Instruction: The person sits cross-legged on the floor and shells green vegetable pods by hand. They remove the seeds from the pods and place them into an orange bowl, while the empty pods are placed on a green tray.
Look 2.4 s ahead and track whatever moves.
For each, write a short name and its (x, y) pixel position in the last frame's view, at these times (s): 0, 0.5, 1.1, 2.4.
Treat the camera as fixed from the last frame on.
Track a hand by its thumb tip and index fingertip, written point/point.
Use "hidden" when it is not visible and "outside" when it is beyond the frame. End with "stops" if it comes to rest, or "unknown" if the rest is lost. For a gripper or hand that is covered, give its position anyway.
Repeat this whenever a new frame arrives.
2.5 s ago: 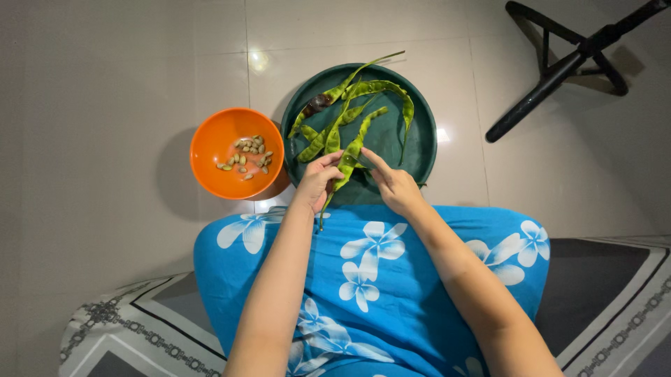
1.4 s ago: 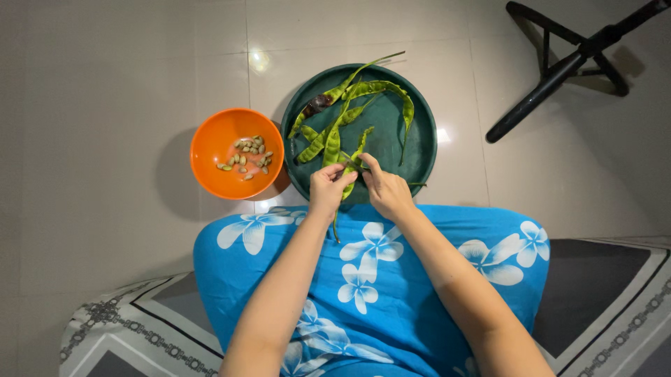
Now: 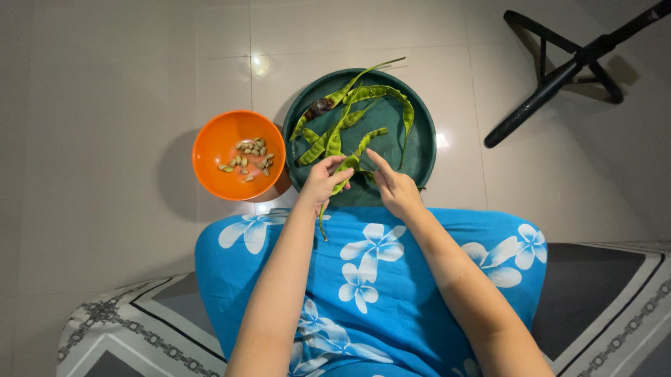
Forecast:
long green bean pod: (349, 164) (355, 170) (355, 171) (360, 177)
small knife: (366, 172) (366, 170) (361, 160) (358, 156)
left hand: (352, 172)/(350, 161) (351, 181)/(355, 158) (357, 172)/(357, 159) (365, 178)/(364, 161)

